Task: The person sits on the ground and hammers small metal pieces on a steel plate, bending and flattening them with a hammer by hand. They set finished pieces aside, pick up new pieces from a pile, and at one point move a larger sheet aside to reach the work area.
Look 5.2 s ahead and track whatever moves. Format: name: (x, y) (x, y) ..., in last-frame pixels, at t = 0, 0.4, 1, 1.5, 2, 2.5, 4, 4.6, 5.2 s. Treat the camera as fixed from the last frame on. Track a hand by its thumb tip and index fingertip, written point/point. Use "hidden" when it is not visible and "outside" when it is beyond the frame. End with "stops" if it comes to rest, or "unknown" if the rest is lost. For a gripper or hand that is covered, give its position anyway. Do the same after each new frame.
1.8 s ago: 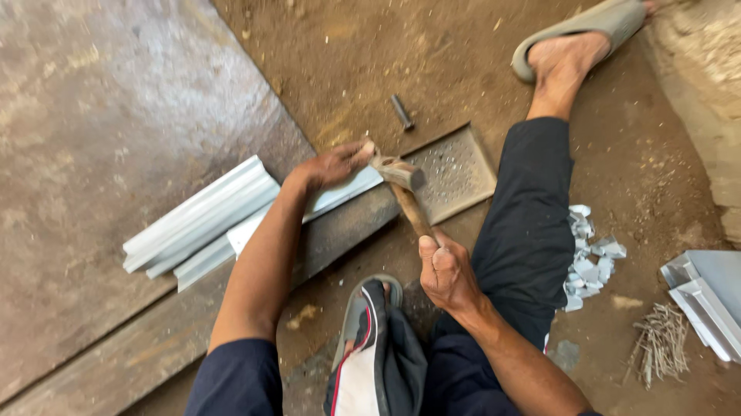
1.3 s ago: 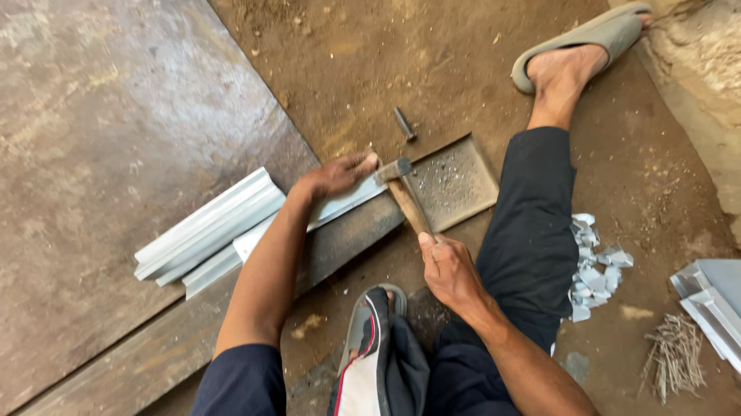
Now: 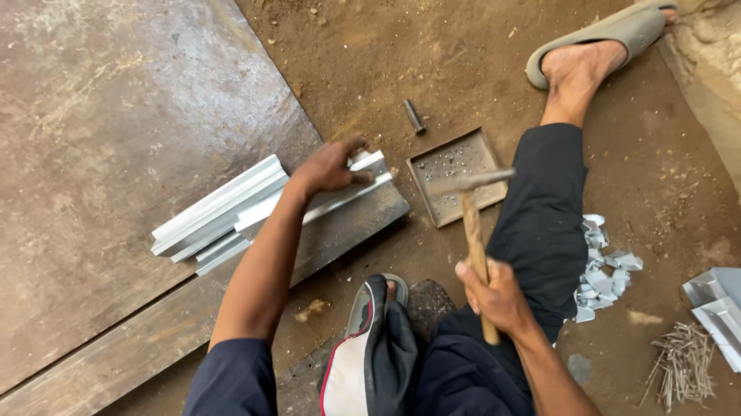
wooden-handled hammer: (472, 225) (429, 266) (432, 277) (432, 277) (432, 277) (432, 277) (432, 277) (431, 271) (437, 236)
folded sheet-metal channel: (315, 199) (358, 262) (378, 251) (383, 249) (373, 249) (370, 250) (375, 251) (369, 249) (367, 246)
left hand: (384, 184)/(380, 146) (411, 233)/(422, 204) (410, 228)/(428, 196) (418, 228)/(436, 201) (407, 228)/(426, 200) (402, 235)/(425, 206) (429, 237)/(431, 178) (418, 231)/(419, 188) (410, 231)/(413, 187)
right hand: (457, 261)/(461, 280) (429, 257)/(441, 247) (434, 216)/(426, 193) (473, 191)/(468, 191) (456, 190)/(457, 197) (437, 198)/(435, 192) (411, 201)/(412, 171) (428, 292)/(446, 290) (455, 274)/(460, 288)

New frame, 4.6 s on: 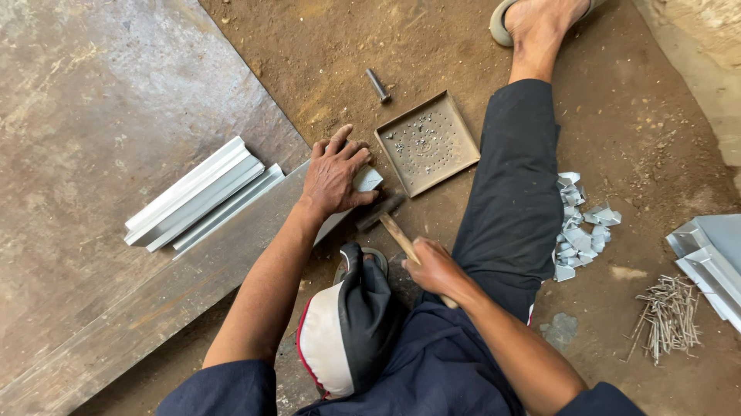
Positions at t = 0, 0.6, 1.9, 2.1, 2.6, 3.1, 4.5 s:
wooden-handled hammer: (402, 239) (403, 203) (484, 197) (431, 223) (463, 219) (383, 201) hidden
folded sheet-metal channel: (330, 220) (329, 217) (329, 219) (327, 218) (318, 223) (286, 218) (268, 226)
left hand: (378, 198)/(375, 154) (371, 199)/(369, 154) (374, 195)/(366, 147) (373, 194)/(364, 147) (366, 205)/(357, 169) (334, 201)/(319, 172) (296, 232)/(302, 205)
right hand: (394, 258)/(412, 256) (416, 236)/(424, 251) (458, 250)/(448, 264) (418, 246)/(420, 260) (458, 246)/(455, 276) (400, 231)/(410, 251) (386, 274)/(385, 222)

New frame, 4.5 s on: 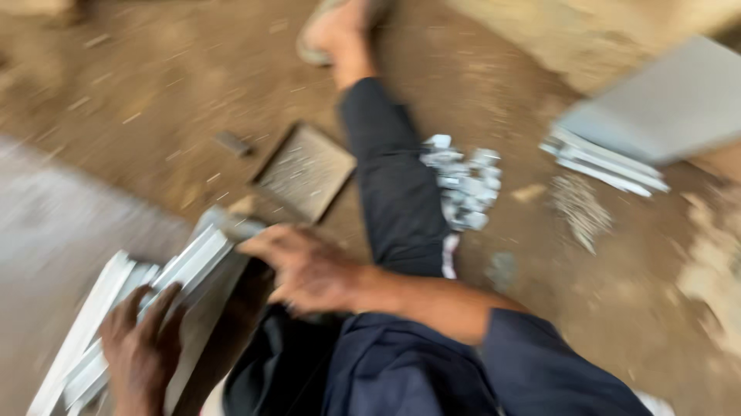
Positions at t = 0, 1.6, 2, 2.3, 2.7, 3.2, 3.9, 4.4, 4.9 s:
folded sheet-metal channel: (150, 312) (147, 275) hidden hidden hidden hidden hidden hidden hidden
folded sheet-metal channel: hidden hidden (92, 306) (179, 316) (182, 331) (182, 321) stops
small sheet-metal corner piece: hidden hidden hidden hidden hidden hidden (304, 267) (280, 266) (285, 264)
left hand: (187, 303)/(177, 276) (161, 276)/(132, 255) (108, 290)/(72, 263) (193, 295)/(159, 269) (195, 307)/(160, 293) (258, 276)/(253, 265) (287, 259)/(296, 262) (280, 255)/(275, 244) (288, 258)/(279, 234)
right hand: (282, 299)/(256, 254) (344, 226)/(342, 226) (316, 230)/(313, 228) (317, 226)/(316, 225) (460, 180)/(461, 180) (456, 193)/(456, 201) (304, 256)/(304, 261) (291, 274)/(278, 256) (287, 276)/(271, 263)

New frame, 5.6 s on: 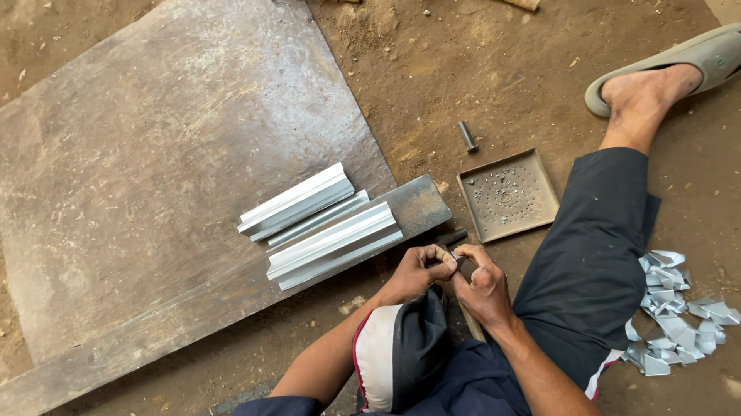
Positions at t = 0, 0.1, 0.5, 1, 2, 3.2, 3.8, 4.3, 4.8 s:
wooden-handled hammer: (465, 310) (465, 310) (465, 310) (465, 310) (465, 310) (496, 260) (456, 287) stops
folded sheet-metal channel: (335, 245) (335, 245) (335, 245) (378, 224) (381, 225) (382, 222) (378, 221) (370, 216) (378, 204)
small sheet-metal corner piece: (455, 261) (454, 260) (470, 250) (456, 192) hidden (434, 176) (434, 178) (428, 173) hidden
left hand: (460, 262)/(458, 262) (457, 262)/(455, 260) (427, 251)/(419, 231) (426, 213)/(416, 187) (427, 212)/(419, 185) (452, 195)/(458, 170) (457, 196)/(460, 176) (450, 183)/(457, 167) (447, 149)/(452, 161)
right hand: (448, 263)/(453, 247) (447, 264)/(450, 250) (462, 257)/(465, 235) (448, 199)/(443, 176) (441, 231)/(457, 239) (487, 277)/(487, 282) (509, 211)/(511, 213) (494, 184)/(495, 190) (434, 183)/(431, 179)

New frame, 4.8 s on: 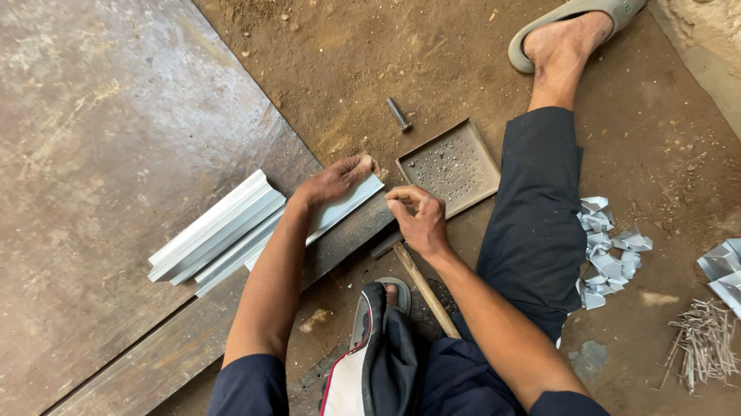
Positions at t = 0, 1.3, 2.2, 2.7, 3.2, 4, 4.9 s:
wooden-handled hammer: (418, 281) (416, 268) (404, 208) (429, 208) (473, 196) (391, 210) (425, 276)
folded sheet-metal channel: (322, 220) (315, 221) (316, 223) (314, 219) (313, 221) (316, 226) (349, 280)
left hand: (389, 152)/(396, 159) (379, 153)/(388, 167) (380, 151)/(389, 162) (373, 144)/(381, 154) (372, 144)/(377, 150) (376, 143)/(376, 153) (407, 246)/(422, 213)
right hand: (382, 191)/(377, 187) (413, 290)/(425, 292) (420, 248)/(423, 252) (441, 249)/(426, 276) (450, 254)/(444, 268) (402, 241)/(410, 242) (418, 303)/(437, 315)

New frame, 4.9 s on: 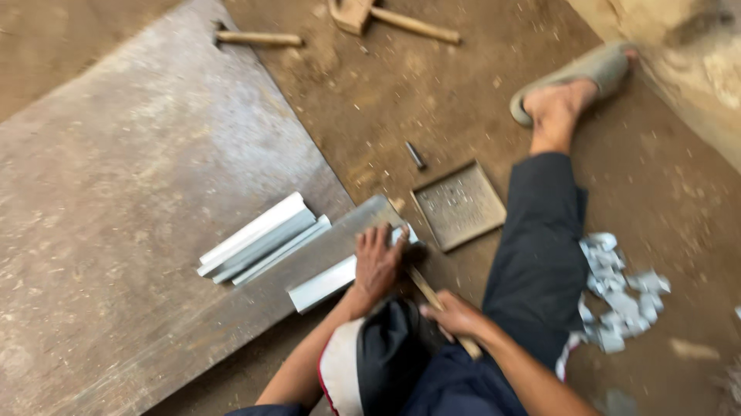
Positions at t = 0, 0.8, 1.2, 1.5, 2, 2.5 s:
folded sheet-metal channel: (350, 270) (364, 261) (366, 260) (361, 258) (353, 261) (354, 258)
right hand: (411, 303)/(428, 316) (419, 232)/(415, 209) (468, 218)/(466, 218) (457, 216)/(460, 220) (462, 207)/(459, 209) (453, 210)/(453, 217)

